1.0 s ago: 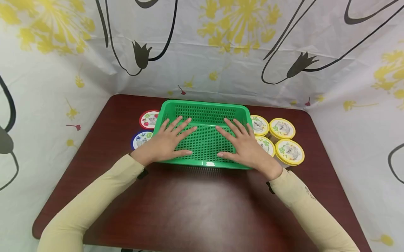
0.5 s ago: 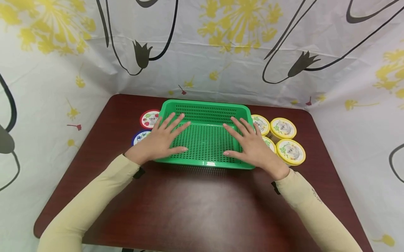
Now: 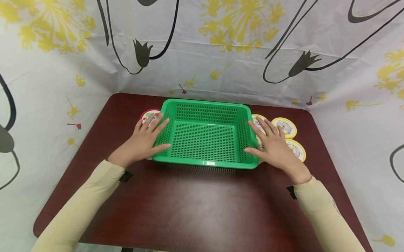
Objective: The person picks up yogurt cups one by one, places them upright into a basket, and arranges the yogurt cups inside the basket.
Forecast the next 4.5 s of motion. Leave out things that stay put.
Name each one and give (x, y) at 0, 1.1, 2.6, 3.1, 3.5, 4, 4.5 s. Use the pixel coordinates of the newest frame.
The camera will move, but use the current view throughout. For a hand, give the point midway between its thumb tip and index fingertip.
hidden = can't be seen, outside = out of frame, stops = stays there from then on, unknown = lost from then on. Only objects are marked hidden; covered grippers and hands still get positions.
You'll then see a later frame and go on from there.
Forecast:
yogurt cup with yellow lid: (294, 151) (294, 151) (290, 152) (299, 146) (297, 143) (287, 135) (273, 128)
left hand: (173, 132) (164, 134) unknown
right hand: (251, 136) (287, 144) (297, 148) (307, 144) (304, 140) (294, 131) (280, 126)

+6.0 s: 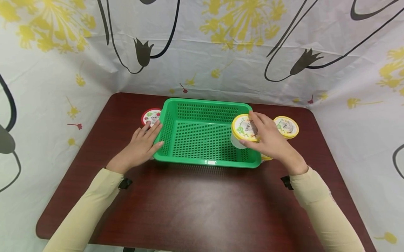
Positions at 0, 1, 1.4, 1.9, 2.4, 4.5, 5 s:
yogurt cup with yellow lid: (245, 130) (238, 141) (236, 145) (235, 146) stops
right hand: (248, 127) (241, 140) (239, 144) (238, 145) (238, 146) (255, 135) (271, 133)

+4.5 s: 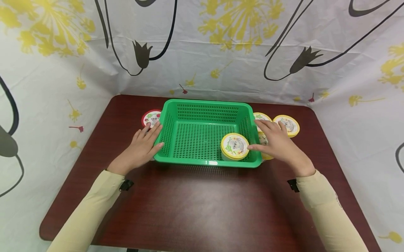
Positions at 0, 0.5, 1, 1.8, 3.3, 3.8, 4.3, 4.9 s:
yogurt cup with yellow lid: (266, 147) (266, 147) (266, 147) (267, 147) (283, 139) (281, 131) (260, 121) (241, 118)
right hand: (255, 134) (271, 132) (272, 138) (268, 147) (291, 137) (287, 130) (266, 120) (247, 116)

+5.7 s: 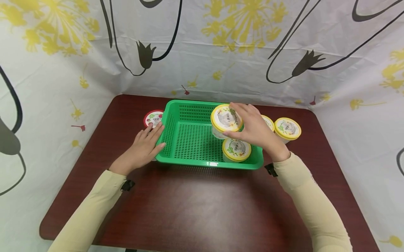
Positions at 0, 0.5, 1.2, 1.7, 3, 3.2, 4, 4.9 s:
yogurt cup with yellow lid: (226, 121) (218, 126) (213, 136) (209, 140) (207, 146) stops
right hand: (230, 120) (222, 125) (217, 136) (213, 139) (210, 145) (210, 145) (217, 141) (258, 126)

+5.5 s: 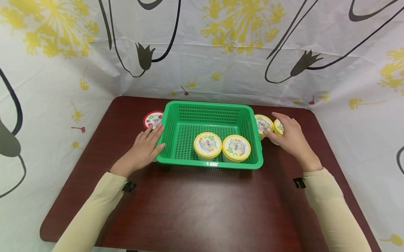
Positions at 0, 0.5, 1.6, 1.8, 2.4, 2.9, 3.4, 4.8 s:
yogurt cup with yellow lid: (282, 129) (282, 129) (284, 130) (285, 129) (289, 116) (289, 111) (272, 104) (226, 108)
right hand: (273, 123) (284, 121) (289, 126) (291, 125) (295, 113) (295, 106) (278, 99) (232, 105)

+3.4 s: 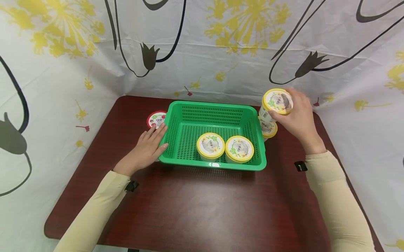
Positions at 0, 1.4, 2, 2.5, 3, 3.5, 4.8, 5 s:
yogurt cup with yellow lid: (276, 105) (231, 109) (222, 111) (232, 114) (234, 119) (234, 121) (235, 126) (235, 126)
right hand: (282, 100) (235, 106) (226, 109) (236, 111) (238, 117) (237, 120) (237, 123) (236, 123)

